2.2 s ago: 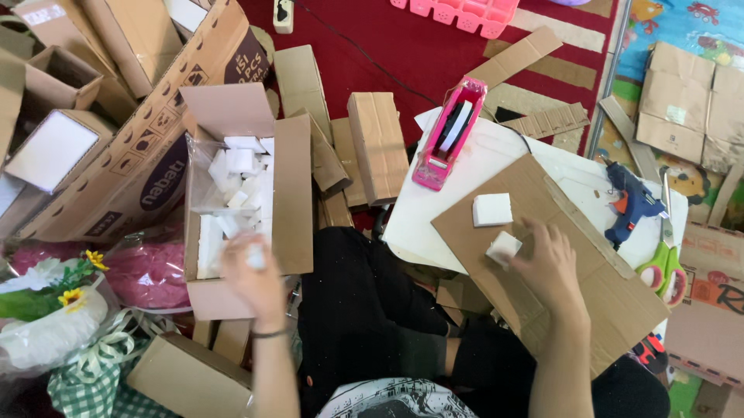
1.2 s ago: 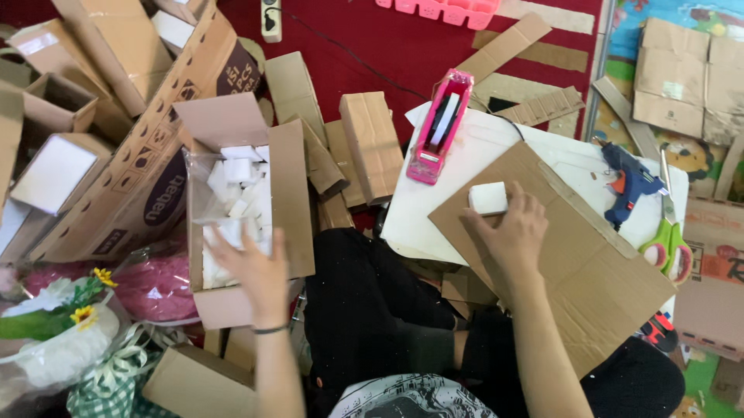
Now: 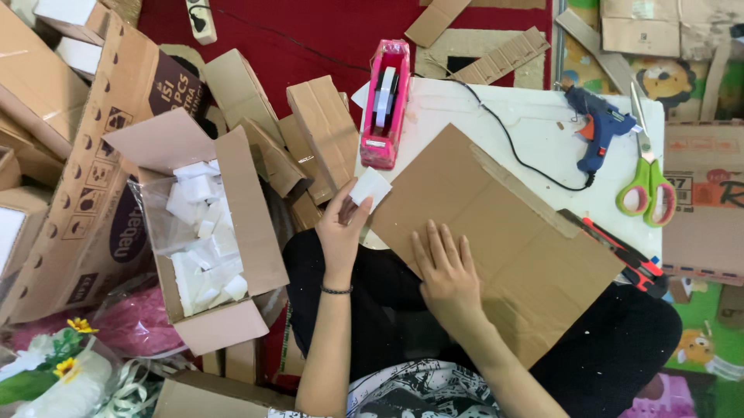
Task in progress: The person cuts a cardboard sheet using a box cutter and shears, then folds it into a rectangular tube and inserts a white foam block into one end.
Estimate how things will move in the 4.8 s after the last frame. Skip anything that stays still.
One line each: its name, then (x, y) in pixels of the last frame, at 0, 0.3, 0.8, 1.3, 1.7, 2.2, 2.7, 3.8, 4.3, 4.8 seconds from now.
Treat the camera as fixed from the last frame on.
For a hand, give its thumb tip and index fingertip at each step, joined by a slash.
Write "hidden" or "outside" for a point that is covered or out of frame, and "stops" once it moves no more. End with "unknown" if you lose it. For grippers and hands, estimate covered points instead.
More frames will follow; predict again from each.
white foam block: (371, 189) (376, 195) (373, 198) (362, 204) (361, 203) (370, 202) (373, 203) (385, 199) (390, 196) (393, 195)
red and black box cutter: (618, 253) (618, 253) (618, 253) (618, 253) (618, 253) (618, 253) (596, 237) (591, 300) (635, 287) (426, 220)
left hand: (372, 200)/(355, 179) (379, 209)/(364, 187) (376, 217)/(342, 184) (371, 219)/(353, 209) (367, 220)/(354, 210) (374, 219)/(360, 183) (382, 213)/(367, 192) (393, 208)/(373, 195) (398, 204)/(380, 189) (406, 199)/(384, 192)
right hand: (431, 276)/(414, 235) (427, 281)/(412, 234) (365, 225)/(388, 173) (362, 223)/(380, 182) (360, 223)/(380, 183) (362, 226)/(387, 183) (585, 238)/(597, 217) (613, 291)/(608, 289) (646, 279)/(659, 276) (450, 238)/(445, 203)

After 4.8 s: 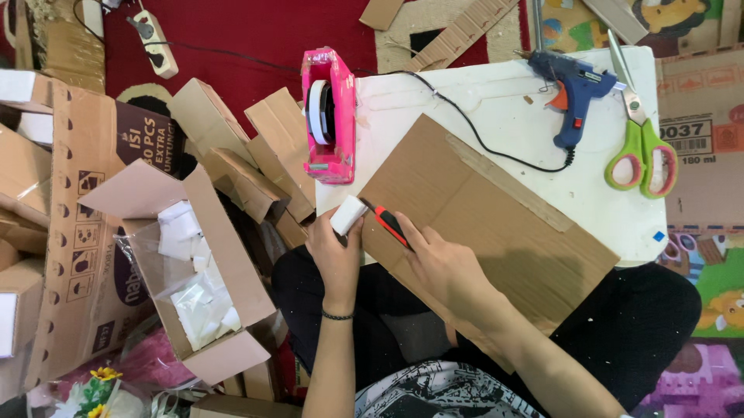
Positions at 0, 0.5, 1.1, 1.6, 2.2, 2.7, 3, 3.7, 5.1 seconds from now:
red and black box cutter: (395, 229) (392, 224) (391, 216) (408, 231) (437, 260) (449, 271) (471, 283) (506, 310) (501, 132)
right hand: (412, 251)/(400, 216) (410, 251)/(379, 214) (412, 255)/(381, 211) (427, 273)/(397, 230) (462, 307)/(420, 266) (477, 316)/(436, 279) (507, 324)/(458, 290) (558, 367)/(501, 315) (470, 169)/(500, 127)

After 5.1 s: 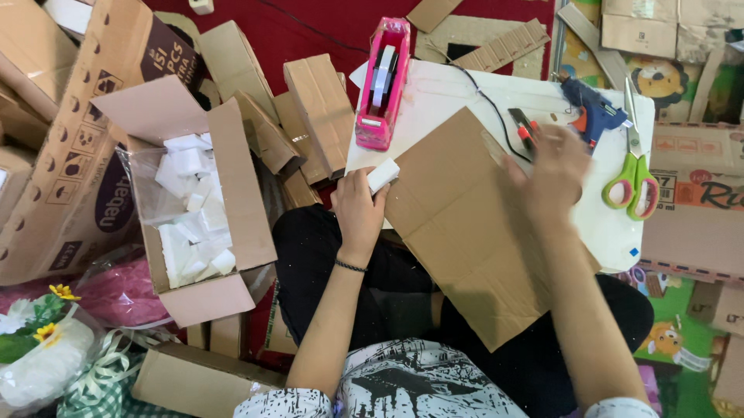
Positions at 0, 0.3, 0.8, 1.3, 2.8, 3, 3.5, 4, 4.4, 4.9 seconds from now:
white foam block: (382, 175) (377, 179) (406, 159) stops
red and black box cutter: (529, 137) (547, 160) (547, 160) (547, 160) (547, 160) (547, 160) (547, 160) (544, 148) (539, 149) (454, 168)
left hand: (387, 186)/(373, 173) (389, 187)/(372, 172) (389, 194)/(356, 166) (389, 193)/(361, 167) (411, 177)/(392, 156) (414, 183)/(390, 155) (415, 172)/(396, 153) stops
right hand: (500, 160)/(538, 127) (395, 188)/(383, 165) (411, 167)/(413, 144) (413, 167)/(414, 145) (413, 167)/(420, 151) (413, 167)/(423, 152) (414, 165)/(421, 152) (542, 179)/(567, 157) (537, 183)/(553, 160) (465, 194)/(457, 163)

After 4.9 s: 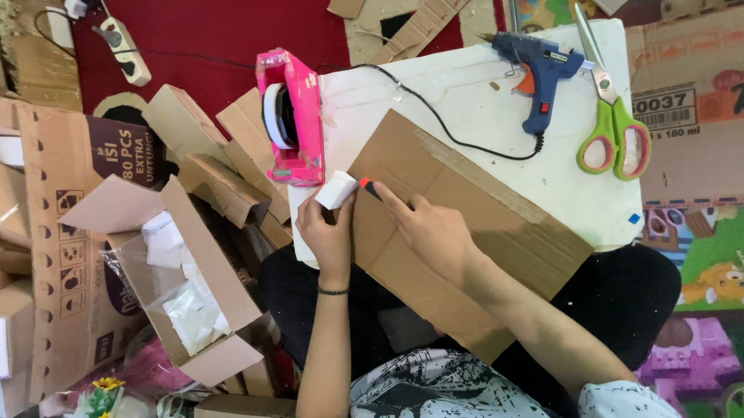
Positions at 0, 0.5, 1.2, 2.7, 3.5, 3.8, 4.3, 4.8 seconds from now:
white foam block: (336, 190) (337, 191) (338, 188) (339, 187) (337, 186) (339, 183) (358, 158) (351, 161)
red and black box cutter: (379, 193) (375, 195) (406, 223) (478, 271) (534, 280) (526, 153) (476, 127) (498, 150)
left hand: (354, 195)/(325, 186) (353, 196)/(325, 186) (351, 196)/(326, 186) (352, 196)/(329, 188) (350, 197)/(327, 194) (348, 195)/(328, 188) (359, 179)/(339, 139) (365, 181)/(317, 138)
right hand: (398, 217)/(380, 186) (406, 225)/(372, 189) (433, 256)/(404, 221) (534, 317)/(477, 269) (537, 332)/(553, 298) (525, 191)/(556, 160) (460, 162)/(479, 146) (368, 204)/(343, 143)

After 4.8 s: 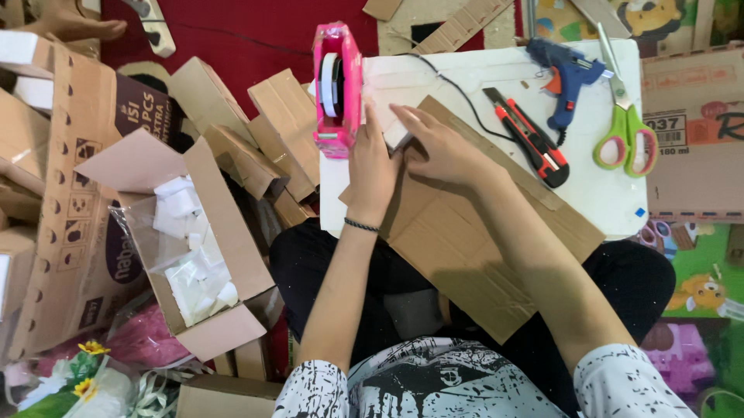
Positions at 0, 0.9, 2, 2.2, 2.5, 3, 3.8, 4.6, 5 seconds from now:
red and black box cutter: (528, 138) (528, 138) (520, 125) (516, 124) (502, 124) (437, 132) (476, 165) (543, 224) (551, 231)
left hand: (400, 154)/(364, 105) (362, 181)/(345, 159) (407, 142)/(385, 116) (407, 142)/(387, 118) (409, 142)/(391, 123) stops
right hand: (408, 170)/(393, 109) (391, 158)/(388, 103) (522, 150)/(546, 122) (519, 150)/(543, 126) (502, 149)/(508, 112) (459, 151)/(432, 119) (493, 186)/(467, 150) (578, 248)/(527, 206) (582, 257)/(534, 214)

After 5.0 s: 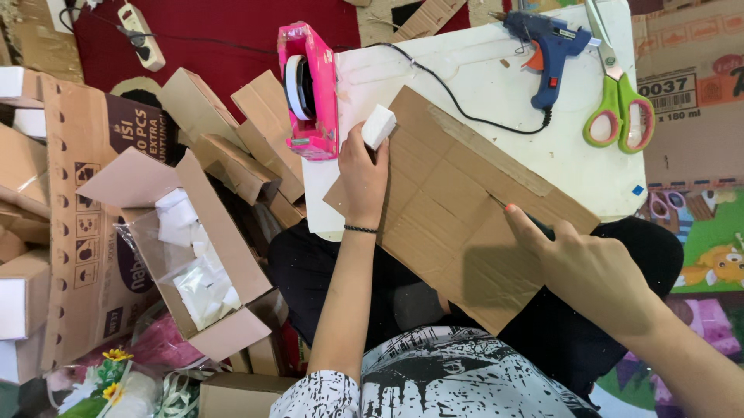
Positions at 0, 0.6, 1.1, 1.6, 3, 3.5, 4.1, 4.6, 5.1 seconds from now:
brown cardboard sheet: (460, 211) (460, 211) (460, 211) (460, 211) (460, 211) (459, 223) (469, 196) (440, 180) (409, 172)
white foam block: (378, 127) (378, 125) (395, 104) (398, 101) (377, 82) (377, 92) (357, 109) hidden hidden
red and black box cutter: (535, 223) (588, 252) (698, 272) (688, 277) (488, 90) (440, 119) stops
left hand: (383, 140)/(366, 125) (382, 140)/(367, 123) (375, 109)/(386, 58) (385, 112)/(392, 77) (378, 100)/(349, 48) (384, 99)/(345, 66) (362, 221)/(346, 193) (405, 269)/(409, 248) (400, 263)/(398, 234)
right hand: (569, 249)/(514, 208) (575, 259)/(544, 216) (606, 271)/(597, 218) (596, 277)/(588, 222) (493, 150)/(505, 129) (496, 200)/(514, 174) (575, 216)/(571, 198) (614, 124)/(621, 115) (601, 128)/(636, 119)

